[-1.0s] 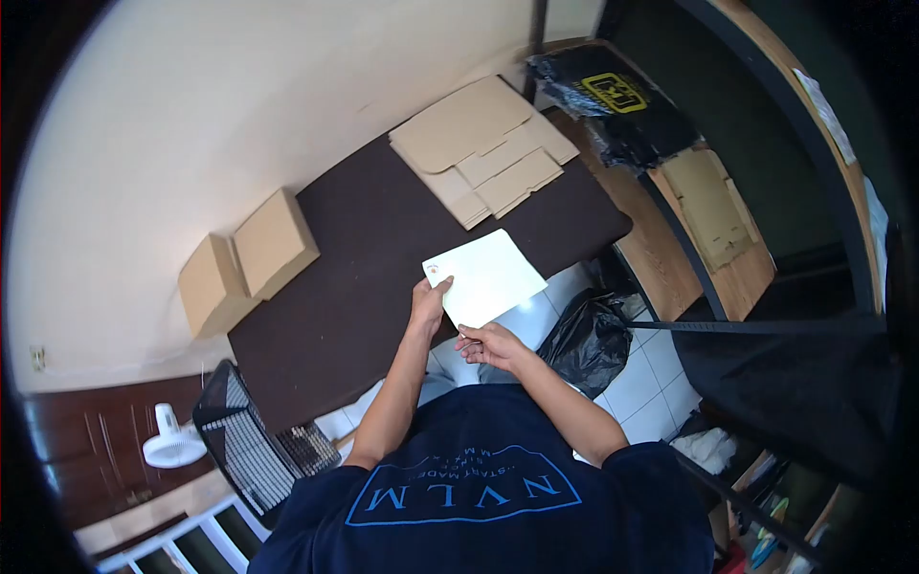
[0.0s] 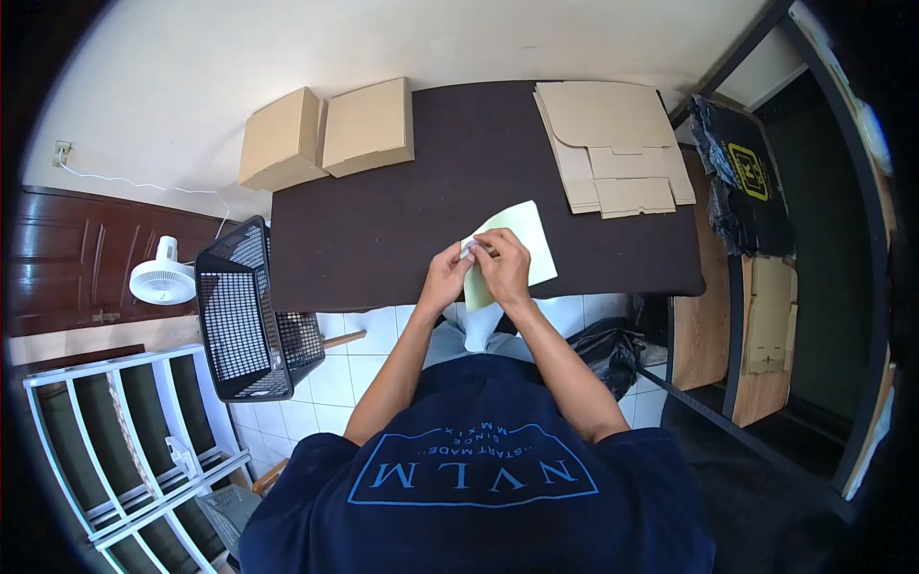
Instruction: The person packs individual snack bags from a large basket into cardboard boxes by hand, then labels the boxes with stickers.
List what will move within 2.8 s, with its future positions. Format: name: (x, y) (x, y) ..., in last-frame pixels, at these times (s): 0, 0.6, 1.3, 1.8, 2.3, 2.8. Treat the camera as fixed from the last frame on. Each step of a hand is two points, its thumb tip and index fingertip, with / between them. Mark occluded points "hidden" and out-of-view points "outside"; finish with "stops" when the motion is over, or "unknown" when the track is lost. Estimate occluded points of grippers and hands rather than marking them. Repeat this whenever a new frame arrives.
white sticker sheet: (514, 253) (502, 235) (480, 238) stops
small round sticker: (467, 250) (457, 249) (456, 139) (402, 149) (364, 211) (353, 216)
closed cardboard box: (369, 126) (369, 126) (370, 128) (370, 157) (357, 221) (355, 220)
left hand: (472, 255)/(479, 246) (459, 250)/(467, 236) (337, 167)/(327, 175) (324, 195)/(326, 203) (309, 253)/(304, 257) (331, 238)/(325, 218)
right hand: (478, 246)/(480, 238) (465, 248)/(466, 246) (433, 168)/(461, 147) (387, 180)/(412, 158) (364, 212)/(372, 214) (352, 211)/(361, 210)

